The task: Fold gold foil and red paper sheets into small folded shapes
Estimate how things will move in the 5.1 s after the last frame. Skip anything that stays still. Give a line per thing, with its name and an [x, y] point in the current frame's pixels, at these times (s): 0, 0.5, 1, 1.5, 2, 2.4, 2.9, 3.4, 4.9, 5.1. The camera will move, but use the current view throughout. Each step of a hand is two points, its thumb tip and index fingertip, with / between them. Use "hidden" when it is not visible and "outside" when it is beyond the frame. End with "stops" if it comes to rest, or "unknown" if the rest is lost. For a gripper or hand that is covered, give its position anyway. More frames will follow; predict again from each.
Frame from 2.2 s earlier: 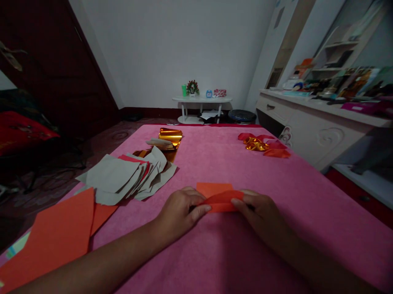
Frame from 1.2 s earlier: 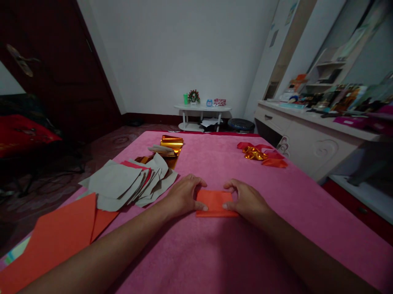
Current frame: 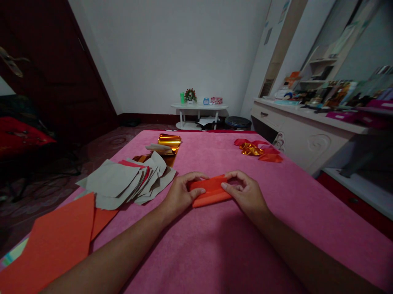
left hand: [205, 190]/[208, 180] [207, 189]/[209, 186] [205, 185]/[205, 190] [204, 184]/[204, 187] [205, 185]/[201, 188] [203, 186]/[199, 183] [203, 187]/[200, 181] [203, 185]/[200, 179] [203, 188]/[204, 182] [200, 186]/[204, 181]
right hand: [223, 183]/[226, 181] [224, 182]/[228, 186] [231, 177]/[234, 181] [232, 176]/[236, 180] [229, 177]/[235, 181] [228, 178]/[237, 178] [228, 180]/[236, 176] [229, 177]/[236, 175] [228, 179]/[230, 177] [225, 182]/[227, 177]

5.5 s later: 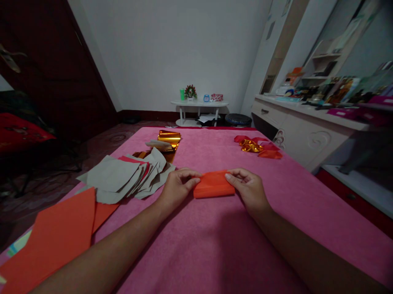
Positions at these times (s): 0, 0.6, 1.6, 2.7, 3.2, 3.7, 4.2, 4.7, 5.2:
small red-orange paper sheet: [214, 185] [217, 185] [214, 191] [217, 192] [213, 195] [216, 194] [210, 194] stops
left hand: [199, 180]/[203, 178] [203, 180]/[202, 181] [199, 188]/[204, 186] [217, 193]/[209, 192] [213, 212]/[209, 191] [218, 212]/[215, 194] [228, 266]/[216, 212] [218, 269]/[209, 217] [278, 270]/[246, 197]
right hand: [225, 176]/[227, 175] [228, 174]/[232, 176] [224, 181]/[226, 183] [224, 181]/[221, 183] [220, 192]/[211, 182] [227, 227]/[226, 197] [231, 224]/[224, 201] [226, 235]/[219, 204] unknown

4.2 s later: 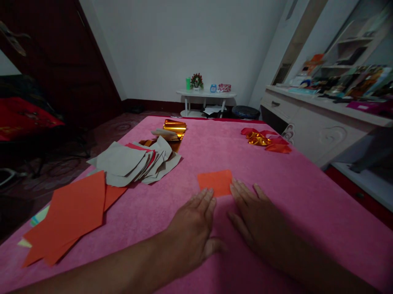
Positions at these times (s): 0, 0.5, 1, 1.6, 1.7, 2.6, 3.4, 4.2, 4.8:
left hand: [230, 249]/[220, 200] [221, 251]/[213, 205] [280, 256]/[252, 188] [234, 247]/[218, 194] [230, 240]/[219, 194] [197, 174]/[194, 166] [195, 171]/[195, 172] [196, 172]/[195, 177] [193, 181]/[197, 176]
right hand: [234, 212]/[229, 191] [229, 221]/[223, 194] unknown

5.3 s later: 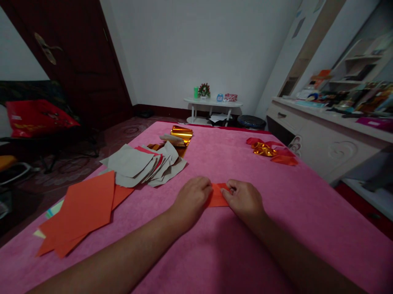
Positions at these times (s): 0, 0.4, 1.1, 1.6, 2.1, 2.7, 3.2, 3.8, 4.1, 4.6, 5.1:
small red-orange paper sheet: [218, 195] [213, 193] [204, 189] [217, 199] [223, 194] [208, 190] [212, 194] [214, 192] [215, 191] [204, 170] [208, 173]
left hand: [211, 191]/[214, 192] [208, 196]/[212, 196] [237, 202]/[240, 190] [224, 235]/[220, 188] [210, 230]/[216, 196] [259, 255]/[242, 189] [207, 209]/[205, 201] [207, 198]/[206, 200] [199, 185]/[199, 189] [187, 165]/[185, 176] [192, 168]/[191, 179]
right hand: [225, 189]/[231, 197] [207, 193]/[211, 170] [216, 214]/[217, 194] [222, 221]/[222, 189] [181, 218]/[198, 183] [227, 218]/[220, 195] [222, 203]/[215, 198] [226, 192]/[224, 199] [232, 187]/[233, 196] [240, 191]/[235, 197] [247, 180]/[250, 196]

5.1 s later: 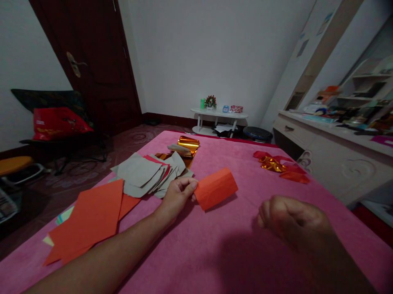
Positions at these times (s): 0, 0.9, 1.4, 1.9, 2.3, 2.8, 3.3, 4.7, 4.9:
small red-orange paper sheet: [216, 189] [230, 201] [220, 194] [221, 197] [225, 204] [223, 187] [225, 199] [221, 210] [222, 210]
left hand: [201, 182]/[198, 194] [209, 198]/[213, 188] [208, 197]/[205, 179] [210, 201]/[209, 183] [210, 205]/[212, 189] [213, 215]/[213, 186] [214, 228]/[222, 205] [209, 215]/[205, 214] [211, 215]/[214, 207]
right hand: [258, 199]/[261, 218] [242, 199]/[241, 207] [241, 202]/[245, 189] [240, 201]/[243, 196] [240, 202]/[243, 201] [237, 208]/[239, 209] [236, 223]/[236, 229] [245, 225]/[248, 227] [245, 224]/[242, 221]

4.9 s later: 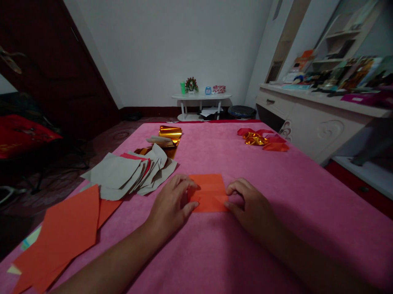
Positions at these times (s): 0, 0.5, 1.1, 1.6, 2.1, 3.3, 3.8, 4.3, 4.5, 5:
small red-orange paper sheet: [208, 193] [206, 190] [204, 183] [204, 188] [205, 187] [207, 192] [199, 163] [202, 161] [201, 157] [201, 150]
left hand: [198, 200]/[199, 192] [203, 218]/[211, 206] [201, 207]/[199, 211] [194, 204]/[196, 208] [219, 240]/[217, 204] [207, 210]/[196, 211] [195, 167]/[196, 164] [206, 164]/[205, 164] [201, 161]/[201, 164] [198, 155]/[201, 163]
right hand: [231, 201]/[228, 199] [229, 213]/[219, 214] [212, 199]/[214, 207] [221, 199]/[224, 208] [220, 215]/[210, 207] [222, 196]/[225, 173] [210, 173]/[211, 157] [205, 163]/[206, 163] [207, 162]/[209, 169] [202, 165]/[207, 176]

